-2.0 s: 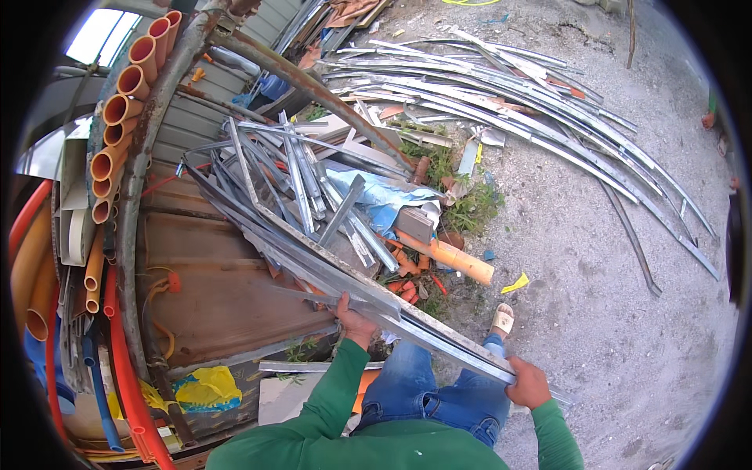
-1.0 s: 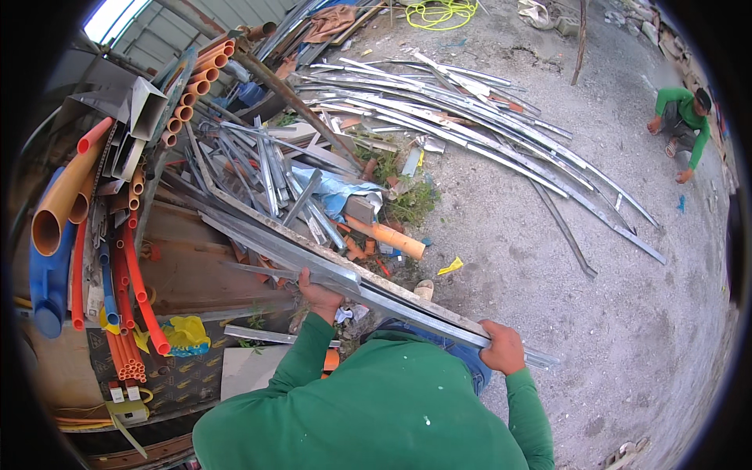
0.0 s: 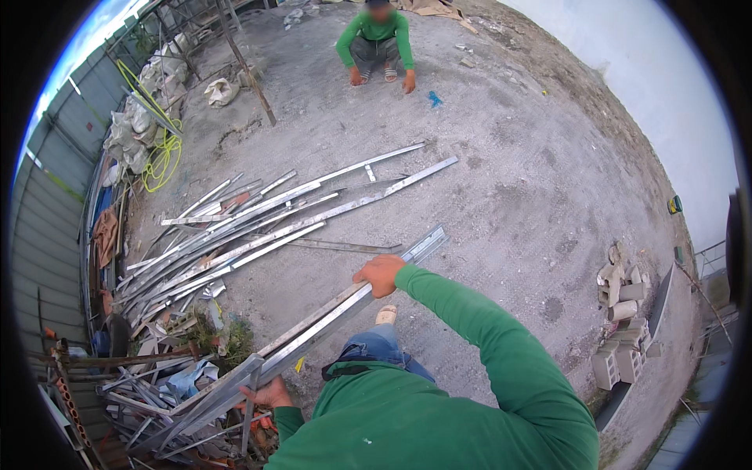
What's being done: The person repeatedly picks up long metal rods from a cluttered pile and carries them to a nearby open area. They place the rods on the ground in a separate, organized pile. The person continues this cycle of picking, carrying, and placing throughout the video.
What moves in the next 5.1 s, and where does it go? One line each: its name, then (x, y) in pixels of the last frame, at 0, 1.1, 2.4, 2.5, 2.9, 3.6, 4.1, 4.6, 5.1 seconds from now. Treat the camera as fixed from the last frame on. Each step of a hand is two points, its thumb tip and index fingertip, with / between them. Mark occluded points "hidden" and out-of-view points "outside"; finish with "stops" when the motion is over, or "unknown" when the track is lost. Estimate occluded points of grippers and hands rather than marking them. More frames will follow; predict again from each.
bundle of long metal rails: (294, 347) (456, 233) (429, 157) (407, 161) (335, 165) (219, 174) (189, 207) (194, 219) (225, 235)
left hand: (239, 388)/(243, 368) (420, 275)/(399, 260) (469, 146)/(462, 142) (450, 144)/(444, 141) (375, 150)/(379, 146) (219, 181)/(226, 177) (185, 212)/(199, 213) (296, 306)/(303, 324) (284, 262)/(295, 273)
right hand: (378, 289)/(355, 279) (511, 173)/(492, 170) (568, 149)/(557, 142) (559, 147)/(547, 140) (510, 139)/(505, 137) (333, 132)/(326, 127) (251, 177)/(250, 171) (263, 161)/(258, 153) (369, 176)/(377, 171)

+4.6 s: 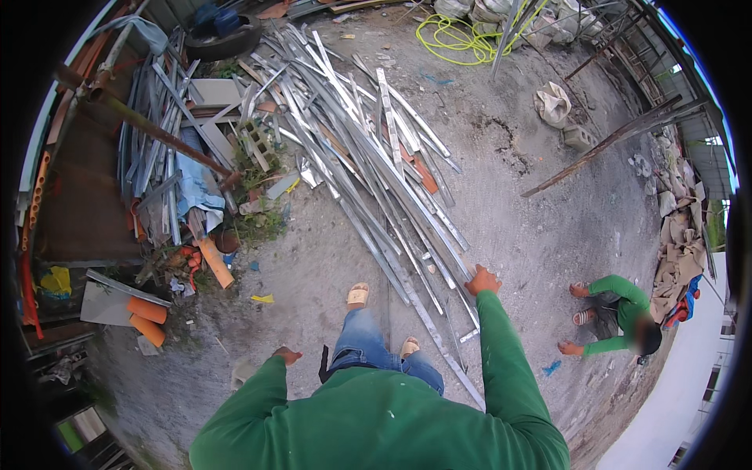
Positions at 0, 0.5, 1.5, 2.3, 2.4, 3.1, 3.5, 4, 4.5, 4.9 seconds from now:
left hand: (302, 353)/(288, 356) (340, 354)/(335, 352) (320, 445)/(320, 439) (312, 463)/(316, 458) (311, 462)/(315, 457) (231, 452)/(236, 452) (157, 385)/(161, 384) (164, 374)/(168, 374) (166, 370)/(171, 370) (162, 357)/(168, 361)
right hand: (467, 286)/(480, 268) (454, 378)/(460, 380) (456, 386)/(457, 381) (383, 399)/(398, 396) (378, 394)/(393, 391) (287, 356)/(304, 358) (294, 357)/(307, 367) (272, 343)/(281, 346) (276, 329)/(288, 331) (264, 336)/(275, 340)

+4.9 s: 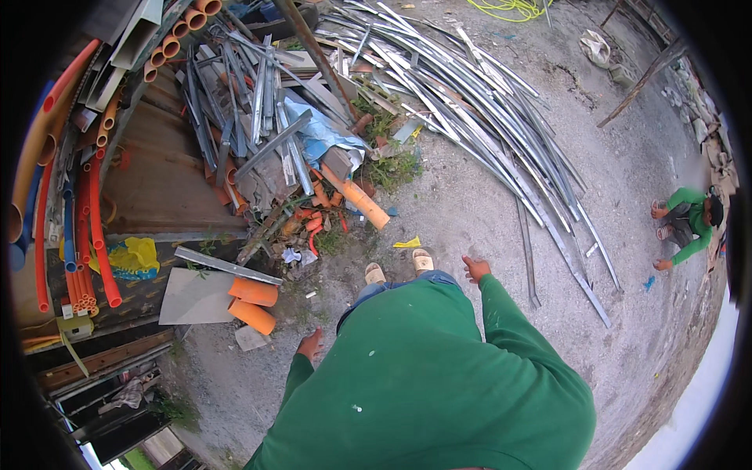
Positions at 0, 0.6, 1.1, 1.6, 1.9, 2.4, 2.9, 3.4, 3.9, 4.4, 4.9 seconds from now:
bunch of silver metal channels: hidden hidden hidden hidden hidden (277, 97) (277, 97) (277, 97) (259, 90) (267, 88) (271, 92)
short dark gray metal channel: (274, 143) (274, 143) (274, 143) (274, 143) (274, 143) (274, 143) (274, 143) (274, 143) (284, 138) (288, 133) (284, 129)
left hand: (320, 326)/(322, 332) (310, 270)/(307, 275) (321, 253)/(319, 258) (315, 266)/(313, 277) (314, 268)/(314, 272) (295, 279)/(289, 284) (268, 231)/(267, 244) (250, 127)/(246, 130) (260, 119)/(265, 125) (276, 106)/(274, 114) (278, 104)/(281, 108)
right hand: (462, 257)/(467, 263) (459, 301)/(462, 311) (440, 335)/(436, 347) (458, 306)/(457, 318) (477, 270)/(476, 275) (446, 307)/(445, 315) (406, 252)/(407, 258) (291, 147)/(305, 142) (278, 137)/(287, 142) stops

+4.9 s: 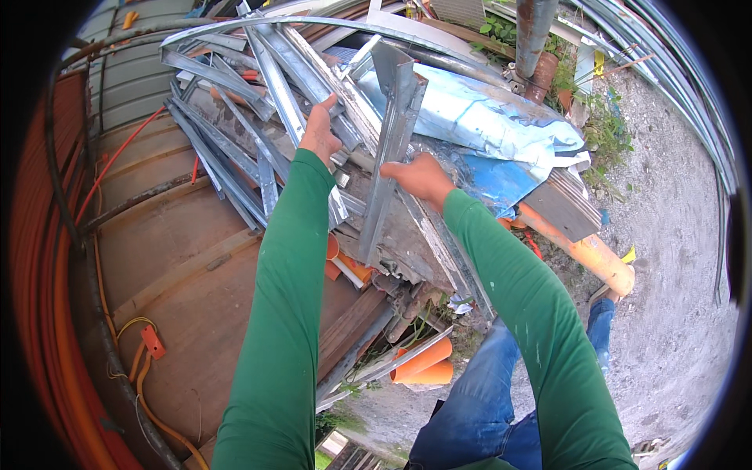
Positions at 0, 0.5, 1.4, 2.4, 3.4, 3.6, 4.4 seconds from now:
bunch of silver metal channels: (303, 100) (396, 93) hidden hidden hidden hidden hidden
short dark gray metal channel: (394, 147) (404, 168) (630, 293) hidden (657, 442) (658, 445) (657, 459)
long thin metal strip with crosspiece: (417, 206) (456, 248) (663, 328) hidden (684, 403) (693, 403) (683, 419)
left hand: (339, 91)/(351, 93) (345, 100)/(368, 101) (577, 249)/(589, 213) (577, 433)/(596, 415) outside unknown
right hand: (387, 169)/(409, 170) (410, 198)/(439, 194) (672, 372)/(671, 322) unknown

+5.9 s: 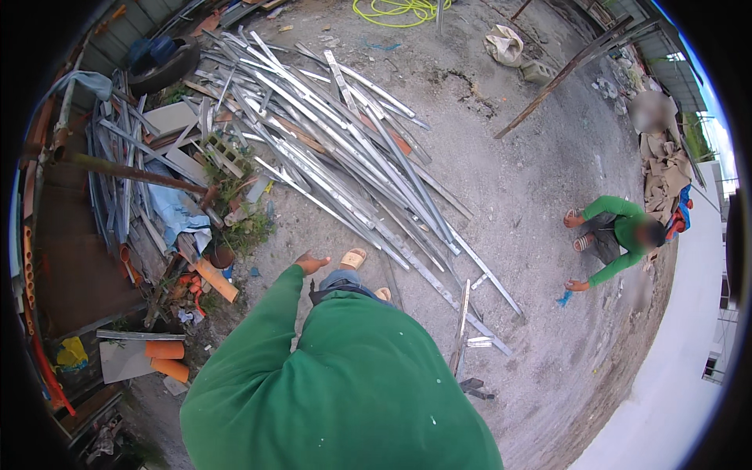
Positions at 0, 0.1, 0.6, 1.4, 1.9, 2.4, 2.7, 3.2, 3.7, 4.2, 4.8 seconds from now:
short dark gray metal channel: (474, 388) (472, 374) (464, 285) (335, 141) (335, 141) (335, 141) (335, 141) (335, 141) (335, 141) (335, 141) hidden
long thin metal strip with crosspiece: (462, 331) (457, 321) (439, 241) (468, 244) (439, 247) hidden hidden hidden hidden hidden hidden
left hand: (331, 261)/(308, 251) (294, 272)/(273, 271) (289, 297)/(287, 302) (285, 307)/(288, 310) (290, 324)/(289, 324) (296, 400)/(299, 396) (348, 436)/(357, 427) (327, 441)/(337, 437) (244, 425)/(249, 424) (172, 377)/(182, 387) (116, 244)/(110, 249)
right hand: (444, 395)/(447, 393) (446, 382)/(449, 380) (452, 292)/(452, 285) (465, 293)/(476, 292) (458, 290)/(468, 286) (402, 254)/(410, 241) (407, 300)/(417, 285) (359, 285)/(373, 278) (356, 335)/(367, 331) (252, 326)/(257, 328) (282, 399)/(289, 403)

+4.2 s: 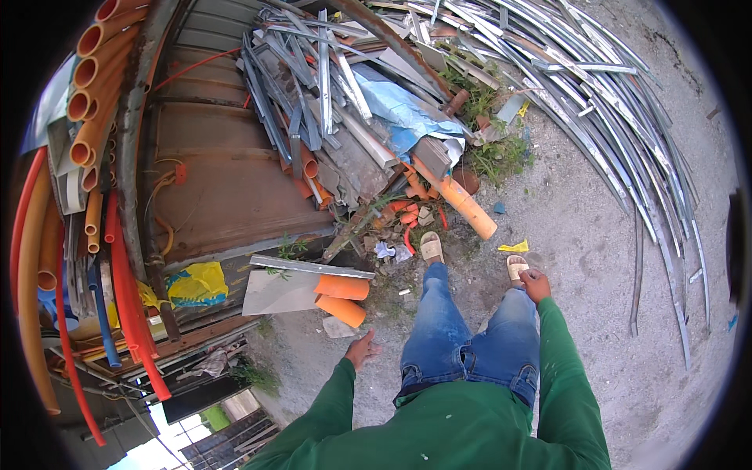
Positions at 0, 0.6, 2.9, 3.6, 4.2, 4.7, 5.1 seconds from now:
bunch of short galvanized channels: (296, 127) (297, 123) (368, 161) (565, 117) hidden hidden hidden
narrow blue-gray metal channel: hidden (308, 124) (308, 124) (308, 124) (308, 124) (303, 121) (288, 113)
left hand: (372, 330)/(380, 344) (302, 151)/(289, 160) (302, 202)/(303, 185) (496, 41)/(465, 32) (354, 181)/(350, 185) (309, 138)/(312, 143) (291, 132)/(292, 134)
right hand: (522, 273)/(524, 277) (511, 374)/(515, 380) (475, 340)/(474, 346) (468, 370)/(465, 371) (469, 372)/(468, 375) (458, 376)/(460, 381) (453, 364)/(453, 369)

